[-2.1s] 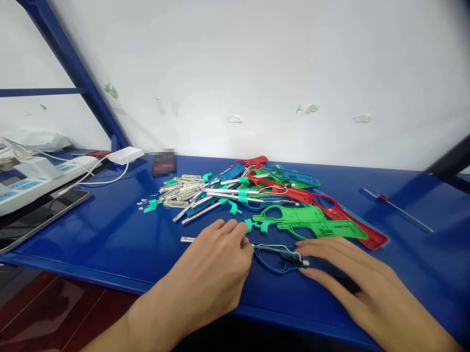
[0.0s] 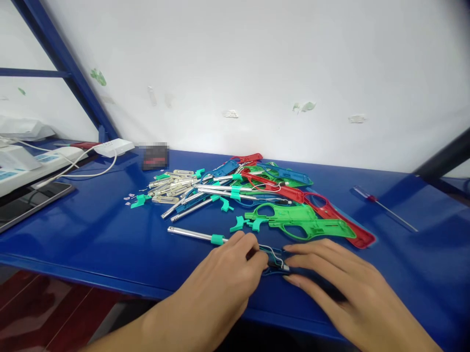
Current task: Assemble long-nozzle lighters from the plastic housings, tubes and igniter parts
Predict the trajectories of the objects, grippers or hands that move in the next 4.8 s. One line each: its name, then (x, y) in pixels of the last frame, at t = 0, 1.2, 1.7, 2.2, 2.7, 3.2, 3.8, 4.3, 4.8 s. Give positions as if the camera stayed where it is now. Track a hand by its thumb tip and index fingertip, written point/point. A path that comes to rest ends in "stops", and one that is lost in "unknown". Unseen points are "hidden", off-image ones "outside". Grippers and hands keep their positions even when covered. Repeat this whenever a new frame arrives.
teal plastic trigger: (226, 204) (226, 204) (225, 204) (222, 213) (258, 261) (265, 263) (269, 262) stops
metal nozzle tube with teal collar and igniter wire: (208, 238) (202, 247) stops
left hand: (243, 270)/(265, 275) (255, 252)/(265, 256) (218, 213)/(225, 213) (219, 216)/(221, 212) (259, 272)/(259, 262) (265, 271)/(264, 262) (270, 272)/(268, 258) (250, 255)/(253, 261) (242, 249)/(252, 258)

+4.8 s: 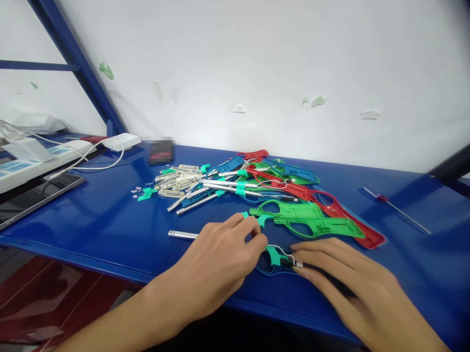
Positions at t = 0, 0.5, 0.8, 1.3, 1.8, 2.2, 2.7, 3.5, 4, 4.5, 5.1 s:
teal plastic trigger: (273, 255) (275, 255) (273, 258) (274, 256) (275, 257) (276, 257) (282, 256) (283, 254) (283, 255) (281, 257) (285, 263)
metal nozzle tube with teal collar and igniter wire: (209, 240) (209, 240) (208, 241) (213, 233) (213, 234) (213, 234) (218, 236) (219, 236) (218, 236) stops
blue lighter housing half: (294, 266) (295, 266) (294, 266) (294, 266) (295, 266) (296, 265) (304, 266) stops
left hand: (247, 244)/(257, 252) (243, 250)/(261, 254) (241, 251)/(255, 260) (240, 251)/(259, 258) (247, 249)/(260, 256) (250, 245)/(259, 250) (265, 238)/(267, 249) (263, 236)/(269, 249) (265, 240)/(270, 249) (272, 253)/(270, 251) (273, 251)/(267, 255)
right hand: (306, 273)/(290, 262) (308, 272)/(290, 261) (306, 271)/(289, 263) (306, 271)/(291, 263) (306, 270)/(291, 263) (311, 269)/(295, 262) (321, 271)/(308, 270) (318, 268)/(308, 266) (318, 270)/(306, 267) (321, 272)/(306, 270) (328, 275)/(312, 276)

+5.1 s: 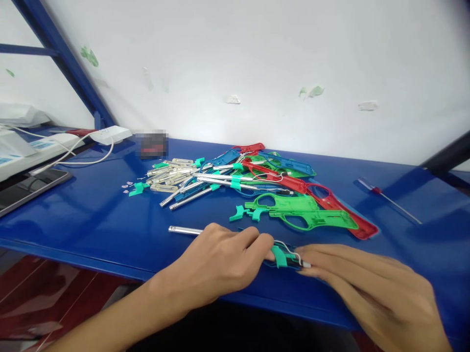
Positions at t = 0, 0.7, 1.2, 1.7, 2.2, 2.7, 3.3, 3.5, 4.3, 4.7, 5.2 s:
teal plastic trigger: (279, 256) (281, 261) (280, 256) (281, 253) (281, 252) (282, 251) (282, 246) (282, 247) stops
left hand: (267, 245)/(262, 249) (259, 245)/(268, 251) (257, 241)/(264, 251) (255, 243)/(261, 252) (254, 241)/(261, 237) (253, 239)/(252, 242) (253, 237)/(254, 241) (250, 236)/(252, 242) (247, 238)/(253, 242) (254, 248)/(255, 244) (255, 254)/(252, 243)
right hand: (322, 268)/(306, 268) (327, 269)/(304, 270) (311, 264)/(299, 259) (297, 268)/(292, 239) (301, 266)/(289, 254) (304, 265)/(291, 256) (306, 261)/(292, 255) (306, 263)/(290, 255) (296, 266)/(282, 254) (299, 264)/(282, 244) (306, 257)/(307, 255)

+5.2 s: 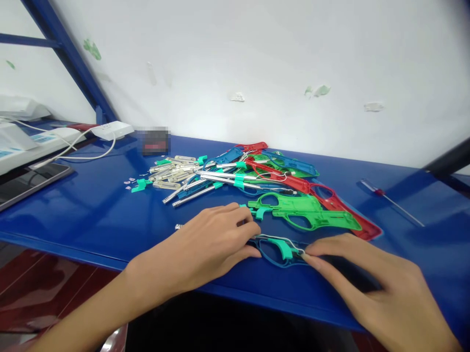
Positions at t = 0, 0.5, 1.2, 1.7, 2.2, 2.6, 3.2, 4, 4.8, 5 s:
left hand: (258, 253)/(255, 242) (258, 252)/(263, 239) (275, 273)/(281, 252) (260, 263)/(287, 244) (239, 238)/(242, 245) (237, 240)/(239, 254) (237, 245)/(241, 257) (255, 250)/(270, 249) (272, 252)/(265, 253) (271, 253)/(266, 254)
right hand: (310, 257)/(311, 255) (315, 260)/(307, 263) (311, 263)/(310, 259) (299, 277)/(287, 257) (298, 277)/(285, 257) (299, 276)/(287, 258) (297, 271)/(288, 245) (305, 269)/(292, 249) (307, 265)/(294, 257) (307, 267)/(291, 259)

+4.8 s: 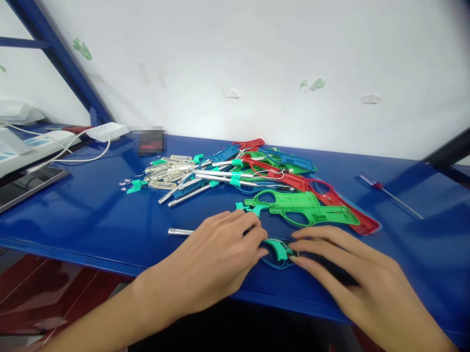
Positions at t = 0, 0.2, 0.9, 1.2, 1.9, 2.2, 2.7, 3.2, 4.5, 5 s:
left hand: (268, 250)/(261, 251) (267, 251)/(262, 252) (268, 251)/(265, 247) (267, 251)/(265, 250) (268, 250)/(265, 250) (267, 250)/(264, 249) (266, 251)/(264, 249) (267, 250)/(265, 248) (188, 178)/(193, 183) (154, 171)/(163, 175)
right hand: (303, 261)/(291, 254) (303, 263)/(288, 256) (303, 260)/(290, 248) (316, 259)/(295, 248) (319, 260)/(296, 254) (306, 263)/(284, 242) (298, 265)/(286, 247) (298, 266)/(287, 249) (311, 248)/(300, 236) (310, 252)/(299, 234)

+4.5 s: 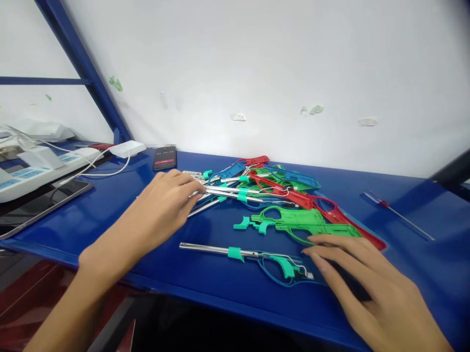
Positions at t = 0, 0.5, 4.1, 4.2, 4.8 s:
left hand: (201, 194)/(204, 198) (169, 186)/(176, 189) (268, 216)/(265, 224) (275, 218)/(273, 230) (293, 231)/(276, 239)

